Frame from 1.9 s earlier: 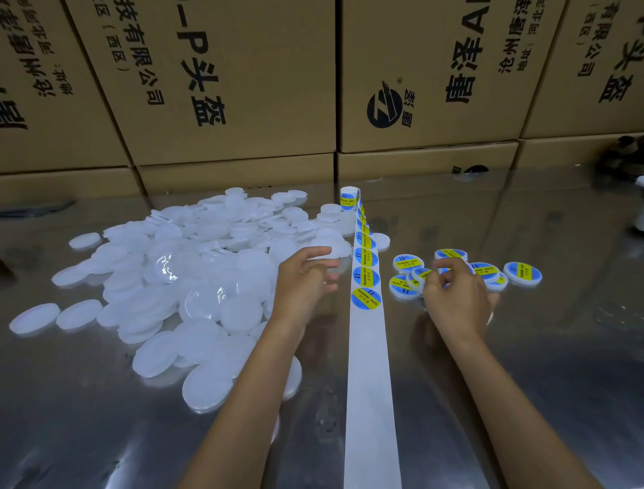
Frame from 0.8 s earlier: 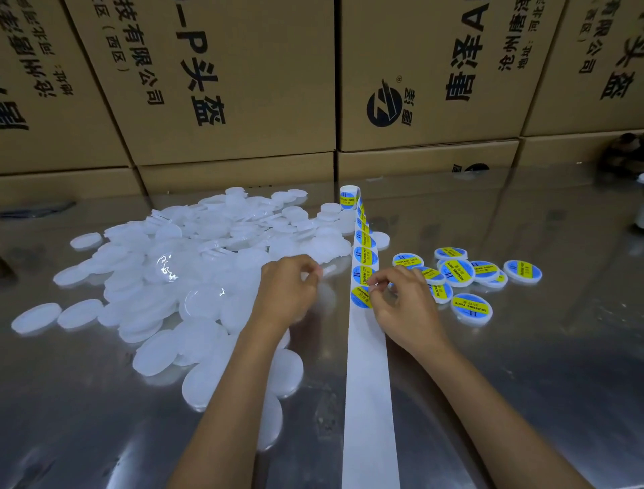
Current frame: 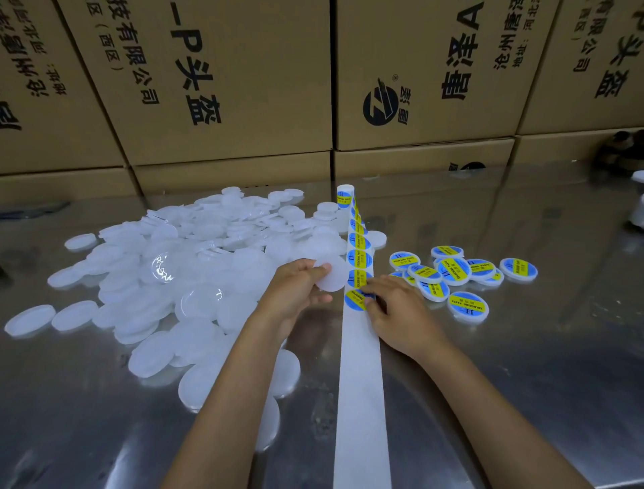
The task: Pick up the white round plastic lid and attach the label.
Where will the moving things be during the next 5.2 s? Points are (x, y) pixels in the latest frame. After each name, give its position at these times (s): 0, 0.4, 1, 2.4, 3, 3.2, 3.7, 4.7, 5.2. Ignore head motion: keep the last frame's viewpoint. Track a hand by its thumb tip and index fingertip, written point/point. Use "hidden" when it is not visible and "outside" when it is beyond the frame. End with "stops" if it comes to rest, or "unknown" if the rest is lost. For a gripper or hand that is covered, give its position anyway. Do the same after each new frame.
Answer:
white round plastic lid: (331, 273) (341, 269) (338, 273) (360, 279) (372, 281) (370, 282) (362, 276) (361, 271) (451, 268)
round blue and yellow label: (357, 299) (350, 320) (352, 319) (362, 277) (372, 282) (370, 282) (362, 276) (361, 270) (451, 267)
long white label backing strip: (360, 338) (356, 350) (367, 350) (350, 341) stops
left hand: (328, 266)/(333, 269) (336, 263)/(340, 270) (335, 268)/(343, 272) (349, 271)/(366, 265) (365, 269)/(380, 268) (369, 284)/(372, 263) (360, 259)/(353, 269) (361, 270)/(363, 252) (327, 261)/(339, 256)
right hand: (370, 299)/(364, 296) (351, 312)/(352, 293) (352, 315)/(352, 307) (359, 280)/(377, 262) (385, 259)/(395, 296) (386, 257)/(393, 295) (364, 269)/(379, 301) (367, 266)/(382, 302) (424, 258)/(398, 269)

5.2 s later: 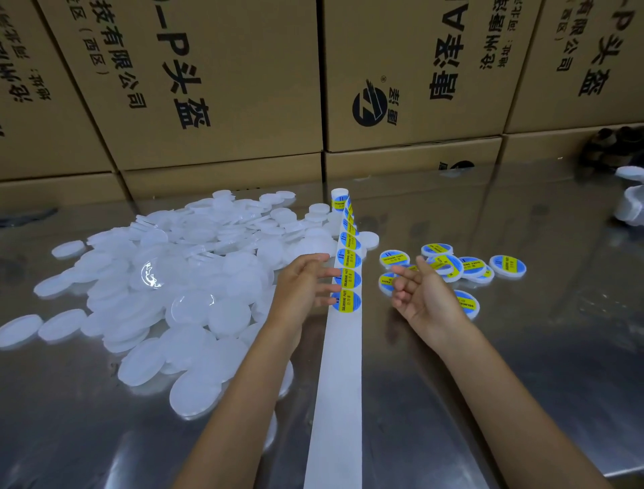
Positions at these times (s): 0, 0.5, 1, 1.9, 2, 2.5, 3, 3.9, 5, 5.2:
white round plastic lid: (441, 266) (441, 292) stops
white round plastic lid: (285, 378) (285, 378) (262, 379) (316, 278) (319, 277) (324, 276) (326, 279) (346, 277) (351, 272) (355, 279)
round blue and yellow label: (441, 265) (441, 291) stops
round blue and yellow label: (346, 301) (346, 301) (346, 301) (345, 305) (343, 307) (342, 310) (342, 308) (358, 277) (352, 270) (355, 279)
long white label backing strip: (343, 342) (343, 342) (343, 342) (344, 347) (342, 349) (358, 348) (344, 347) (344, 341) stops
left hand: (318, 263)/(330, 258) (271, 254)/(283, 242) (270, 245)/(282, 238) (316, 275)/(326, 255) (318, 274)/(330, 254) (322, 270)/(333, 251) (324, 274)/(342, 254) (339, 263)/(356, 254) (349, 261)/(364, 251) (351, 263)/(366, 256)
right hand: (414, 257)/(389, 269) (332, 308)/(333, 313) (264, 400)/(272, 354) (348, 302)/(345, 293) (346, 306)/(343, 289) (346, 309)/(343, 299) (348, 305)/(352, 301) (352, 274)/(369, 269) (341, 276)/(369, 268) (366, 263)/(376, 275)

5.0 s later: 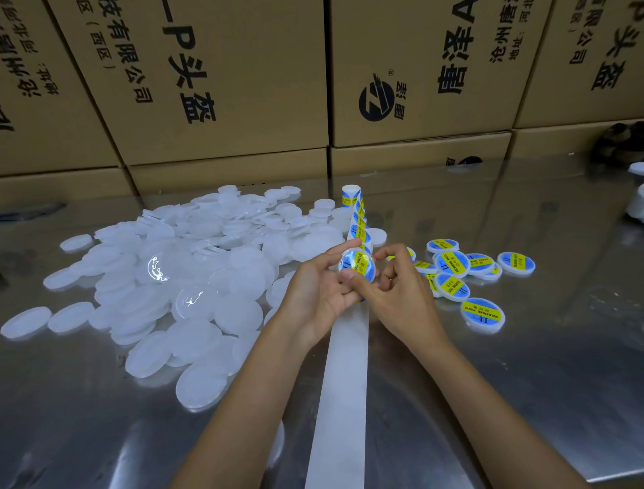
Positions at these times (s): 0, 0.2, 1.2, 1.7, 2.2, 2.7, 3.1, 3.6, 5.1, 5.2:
white round plastic lid: (357, 267) (361, 274) (363, 277) (354, 278) (362, 280) (354, 282) (419, 243) (463, 258) stops
white round plastic lid: (375, 237) (375, 237) (375, 237) (375, 237) (375, 237) (375, 237) (375, 237) (375, 237) (388, 225) (369, 227)
round blue and yellow label: (358, 265) (361, 274) (363, 277) (354, 277) (362, 279) (354, 281) (419, 242) (463, 257) stops
left hand: (356, 256)/(370, 247) (357, 258)/(372, 252) (363, 275)/(366, 250) (351, 256)/(343, 264) (367, 283)/(363, 259) (350, 264)/(358, 261) (350, 263)/(345, 246) (331, 268)/(335, 257) (326, 257)/(329, 250) (334, 245)/(336, 242)
right hand: (347, 271)/(375, 264) (372, 259)/(382, 271) (381, 256)/(377, 281) (351, 269)/(372, 298) (377, 256)/(390, 296) (356, 266)/(387, 294) (427, 248)/(408, 267) (421, 255)/(415, 251) (388, 219)/(397, 213) (367, 221)/(376, 215)

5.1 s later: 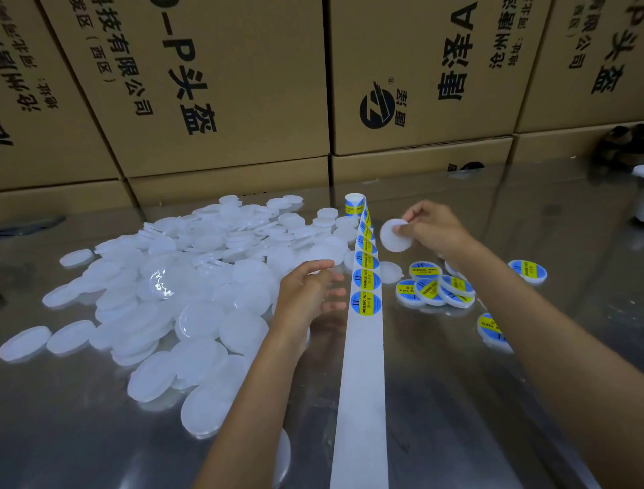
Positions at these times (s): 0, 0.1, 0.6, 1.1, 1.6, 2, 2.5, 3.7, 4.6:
white round plastic lid: (395, 235) (376, 238) (333, 273) (342, 276) (342, 279) (345, 283) (366, 282) (376, 282) (365, 285)
round blue and yellow label: (365, 303) (365, 303) (365, 306) (360, 325) (362, 321) (379, 281) (376, 280) (376, 281) (365, 284)
long white label backing strip: (364, 343) (364, 343) (365, 347) (362, 362) (368, 359) stops
left hand: (333, 270)/(336, 262) (342, 257)/(344, 254) (332, 275)/(330, 259) (338, 273)/(339, 270) (337, 279)/(339, 271) (339, 287)/(344, 275) (357, 283)/(373, 273) (363, 281)/(379, 272) (365, 280)/(352, 272)
right hand: (394, 229)/(404, 222) (374, 232)/(383, 226) (364, 299)/(360, 288) (356, 320)/(357, 303) (359, 318)/(365, 311) (375, 286)/(387, 277) (369, 283)/(385, 270) (371, 270)/(388, 279) (353, 297)/(361, 267)

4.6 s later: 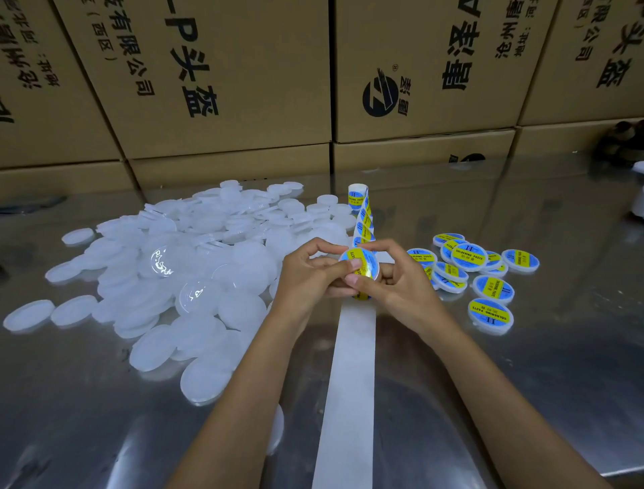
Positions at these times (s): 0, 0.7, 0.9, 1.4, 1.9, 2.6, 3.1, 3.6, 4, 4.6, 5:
white round plastic lid: (359, 266) (368, 273) (354, 263) (356, 271) (353, 270) (460, 253) (453, 256) (446, 260) (441, 263) stops
white round plastic lid: (386, 257) (386, 257) (386, 257) (386, 257) (386, 257) (386, 257) (382, 255) (373, 237) (340, 256) (336, 261) (340, 264)
round blue and yellow label: (359, 265) (368, 273) (354, 262) (356, 271) (353, 270) (460, 252) (453, 255) (446, 259) (441, 262) stops
round blue and yellow label: (362, 278) (362, 278) (362, 278) (362, 278) (362, 278) (362, 278) (362, 278) (362, 278) (362, 278) (358, 301) (366, 299)
left hand: (360, 262)/(348, 254) (370, 281)/(360, 258) (354, 259)/(336, 256) (358, 265)/(356, 250) (345, 253)/(346, 253) (333, 254)/(330, 237) (333, 251)/(333, 236) (337, 250)/(341, 242) (335, 253)/(337, 246) (333, 264)/(340, 239) (332, 269)/(344, 241)
right hand: (348, 278)/(357, 250) (383, 250)/(366, 255) (356, 260)/(352, 264) (365, 262)/(352, 262) (355, 273)/(358, 262) (463, 254)/(463, 241) (391, 258)/(386, 264) (397, 234)/(384, 233) (378, 259)/(371, 257) (358, 299)/(354, 281) (358, 299)/(357, 293)

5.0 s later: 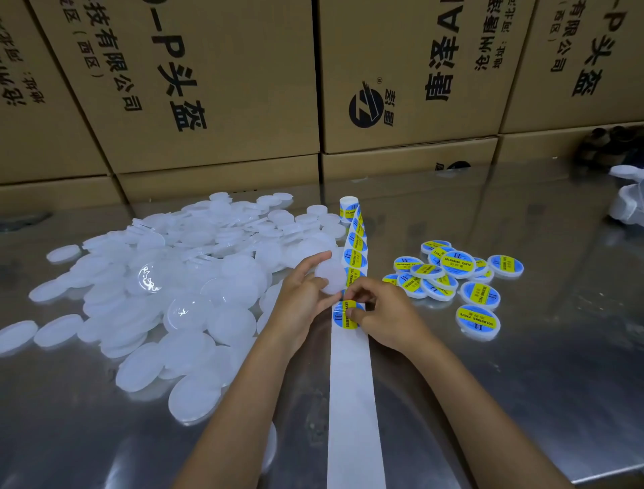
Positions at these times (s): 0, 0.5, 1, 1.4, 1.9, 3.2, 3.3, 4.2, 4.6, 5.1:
white round plastic lid: (329, 275) (336, 279) (352, 278) (353, 275) (360, 276) (350, 283) (345, 284) (348, 282) (427, 265) (419, 282)
round blue and yellow label: (347, 315) (360, 275) (356, 276) (354, 272) (360, 276) (350, 283) (345, 284) (348, 282) (427, 264) (419, 281)
left hand: (322, 280)/(333, 252) (326, 286)/(338, 261) (336, 281)/(353, 257) (336, 273)/(351, 252) (348, 274)/(360, 254) (352, 281)/(355, 256) (350, 281)/(348, 262) (336, 265)/(337, 254) (300, 246)/(298, 232) (238, 233)/(247, 224)
right hand: (349, 309)/(347, 303) (359, 280)/(366, 266) (351, 280)/(365, 264) (349, 277)/(366, 252) (358, 261)/(369, 277) (364, 264)/(352, 280) (367, 262)/(353, 278) (354, 275)/(355, 276) (440, 261)/(446, 258) (288, 348)/(284, 338)

